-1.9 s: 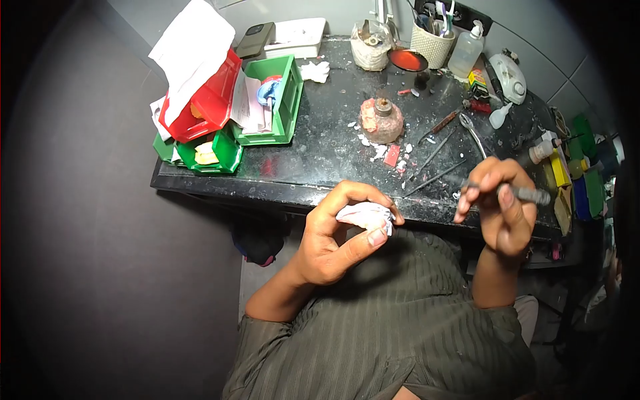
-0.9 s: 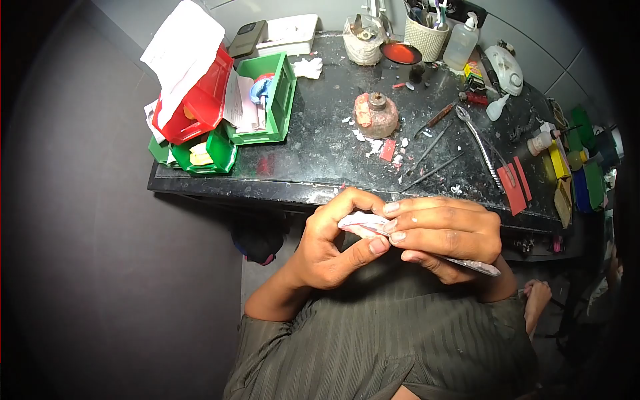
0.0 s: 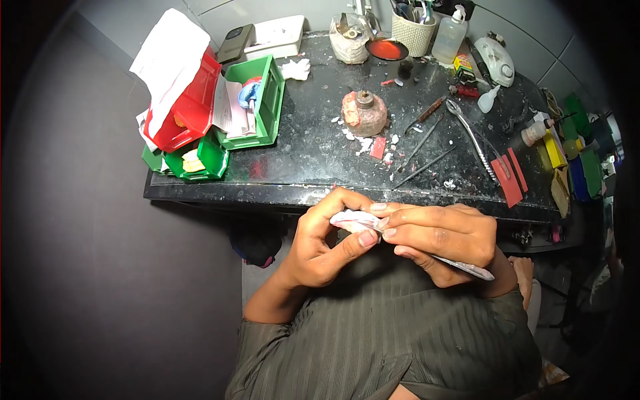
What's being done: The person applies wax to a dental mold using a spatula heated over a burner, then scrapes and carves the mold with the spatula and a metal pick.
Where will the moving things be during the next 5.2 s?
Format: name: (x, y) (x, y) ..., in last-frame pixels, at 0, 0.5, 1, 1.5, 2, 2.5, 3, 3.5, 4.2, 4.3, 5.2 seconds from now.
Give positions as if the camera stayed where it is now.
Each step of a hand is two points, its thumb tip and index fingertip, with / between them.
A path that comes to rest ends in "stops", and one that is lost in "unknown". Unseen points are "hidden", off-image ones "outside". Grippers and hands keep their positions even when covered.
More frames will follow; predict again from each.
white dental mold with pink wax: (357, 222) (357, 225) (369, 224) (368, 230) (367, 229) (361, 222) (357, 219) (357, 219) (357, 217) (358, 217) (368, 198)
metal wax spatula: (435, 256) (434, 258) (432, 257) (437, 243) (431, 245) (462, 191) (431, 244) (430, 243) (432, 246) (430, 246) (484, 156)
left hand: (374, 235)/(373, 212) (371, 238)/(372, 216) (363, 221)/(380, 217) (380, 249)/(381, 220) (381, 247)/(380, 220) (386, 247)/(378, 212) (383, 236)/(373, 206) (382, 232)/(371, 204) (380, 238)/(369, 202) (378, 238)/(369, 201) (349, 211)/(361, 163)
right hand: (397, 248)/(395, 233) (400, 249)/(398, 239) (407, 244)/(403, 232) (408, 247)/(402, 230) (400, 244)/(396, 231) (454, 197)/(436, 177) (405, 254)/(400, 230) (403, 245)/(398, 228) (409, 241)/(401, 228) (408, 241)/(402, 229) (483, 146)/(466, 135)

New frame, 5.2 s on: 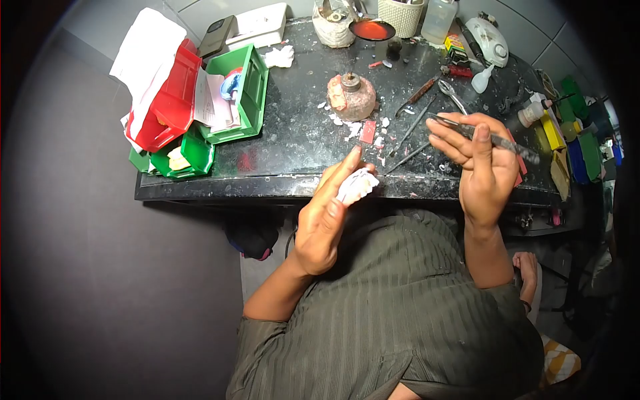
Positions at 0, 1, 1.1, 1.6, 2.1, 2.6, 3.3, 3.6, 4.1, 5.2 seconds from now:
white dental mold with pink wax: (357, 186) (363, 191) (364, 191) (364, 193) (365, 195) (367, 198) (363, 199) (358, 185) (368, 201) (363, 207)
metal wax spatula: (482, 137) (436, 218) (436, 218) (438, 215) (440, 216) (437, 222) (476, 148) (452, 195) (452, 212) (447, 215)
left hand: (336, 201)/(349, 149) (379, 223)/(361, 167) (379, 224)/(361, 168) (376, 221)/(361, 169) (379, 230)/(362, 169) (378, 235)/(364, 167) (374, 232)/(358, 165) (381, 203)/(347, 167) (378, 239)/(362, 167) (368, 238)/(366, 173)
right hand: (480, 126)/(461, 115) (402, 203)/(397, 194) (403, 203)/(395, 195) (403, 206)/(398, 194) (400, 207)/(398, 195) (400, 206)/(400, 194) (458, 144)/(444, 141) (409, 190)/(407, 175) (409, 210)/(409, 197) (399, 211)/(400, 200)

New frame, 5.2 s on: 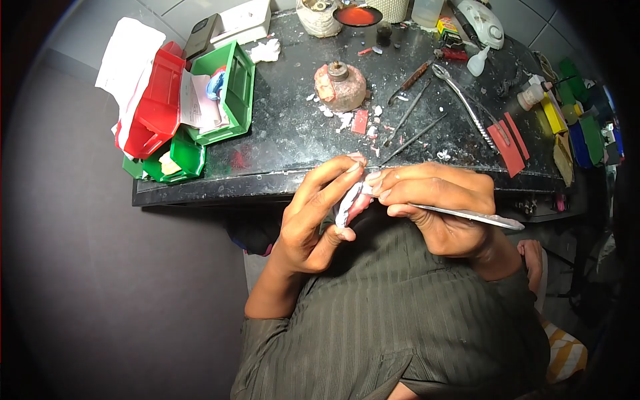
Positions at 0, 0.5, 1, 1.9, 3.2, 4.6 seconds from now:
white dental mold with pink wax: (354, 203) (354, 203) (357, 201) (349, 199) (325, 176) (342, 211)
metal wax spatula: (445, 210) (445, 212) (439, 227) (443, 199) (459, 159) (416, 213)
left hand: (361, 236)/(356, 167) (362, 236)/(357, 167) (362, 239)/(355, 164) (323, 227)/(351, 167) (361, 186)/(306, 167) (301, 185)/(362, 193)
right hand: (392, 207)/(392, 195) (394, 206)/(394, 194) (392, 208)/(393, 197) (390, 202)/(389, 194) (423, 146)/(418, 141) (374, 216)/(375, 202)

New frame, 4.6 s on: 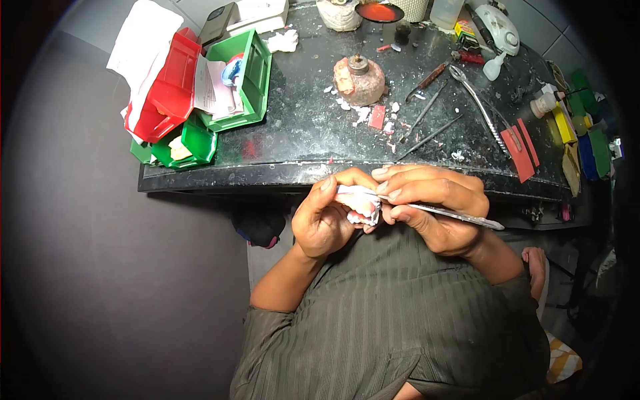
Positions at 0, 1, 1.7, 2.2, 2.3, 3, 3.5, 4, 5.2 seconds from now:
white dental mold with pink wax: (359, 204) (361, 205) (373, 186) (370, 186) (369, 186) (366, 185) (368, 185) (368, 185) (345, 198)
metal wax spatula: (435, 210) (424, 224) (481, 169) (452, 215) (447, 215) (440, 225) (442, 226) (442, 216) (450, 193)
left hand: (319, 176)/(380, 187) (321, 170)/(379, 182) (364, 202)/(380, 152) (391, 227)/(366, 154) (392, 223)/(367, 155) (391, 219)/(366, 154) (392, 223)/(366, 154) (391, 224)/(366, 155) (391, 210)/(344, 166)
right hand: (392, 210)/(395, 196) (388, 214)/(387, 202) (476, 173)/(461, 146) (406, 200)/(403, 183) (404, 204)/(401, 189) (400, 206)/(396, 195) (397, 216)/(397, 205) (396, 208)/(394, 194) (421, 204)/(409, 191)

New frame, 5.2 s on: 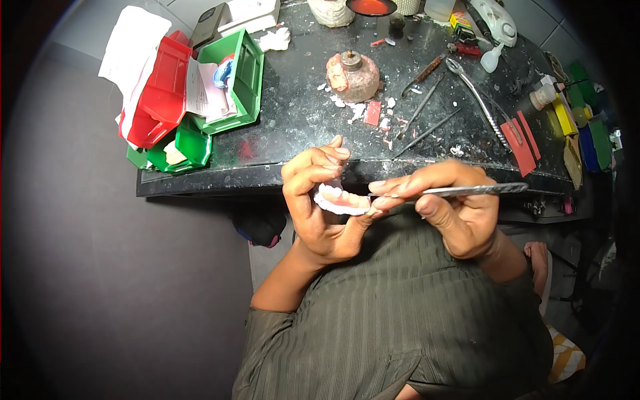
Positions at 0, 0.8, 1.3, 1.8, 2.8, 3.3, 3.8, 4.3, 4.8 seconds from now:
metal wax spatula: (448, 192) (435, 202) (438, 198) (426, 182) (431, 232) (425, 236) (426, 220) (426, 230) (433, 213)
left hand: (388, 209)/(337, 167) (387, 203)/(339, 173) (394, 214)/(341, 170) (395, 216)/(348, 160) (315, 208)/(377, 162) (316, 209)/(374, 161) (325, 213)/(373, 160) (333, 214)/(368, 156) (333, 212)/(367, 156)
right hand: (418, 204)/(406, 191) (396, 209)/(390, 203) (401, 205)/(394, 203) (403, 194)/(388, 195) (387, 225)/(386, 206) (376, 230)/(374, 214) (377, 213)/(377, 199) (377, 217)/(374, 204) (381, 208)/(376, 199)

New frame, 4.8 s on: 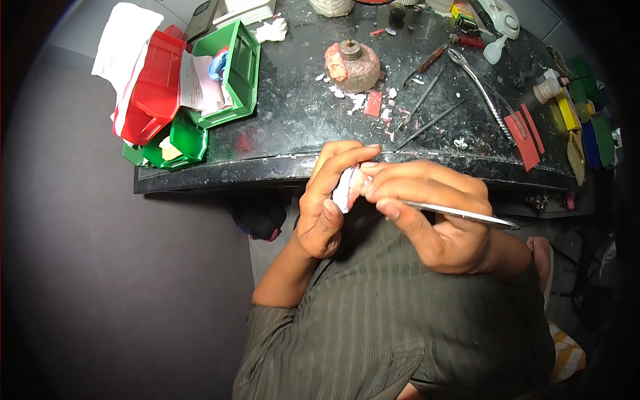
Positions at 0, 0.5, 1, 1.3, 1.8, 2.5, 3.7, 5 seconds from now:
white dental mold with pink wax: (349, 187) (350, 188) (350, 185) (351, 185) (347, 183) (337, 204) (341, 202) (356, 176)
metal wax spatula: (438, 209) (431, 205) (430, 209) (432, 204) (467, 174) (415, 225) (421, 231) (447, 215)
left hand: (333, 208)/(368, 149) (328, 209)/(368, 146) (326, 209)/(367, 148) (327, 206)/(366, 146) (292, 181)/(371, 151) (266, 183)/(316, 183) (285, 176)/(325, 191) (362, 214)/(341, 151)
right hand: (383, 204)/(378, 194) (384, 200)/(379, 190) (384, 197)/(380, 185) (387, 196)/(383, 183) (426, 186)/(421, 173) (374, 220)/(369, 202) (384, 218)/(378, 203) (394, 196)/(393, 177)

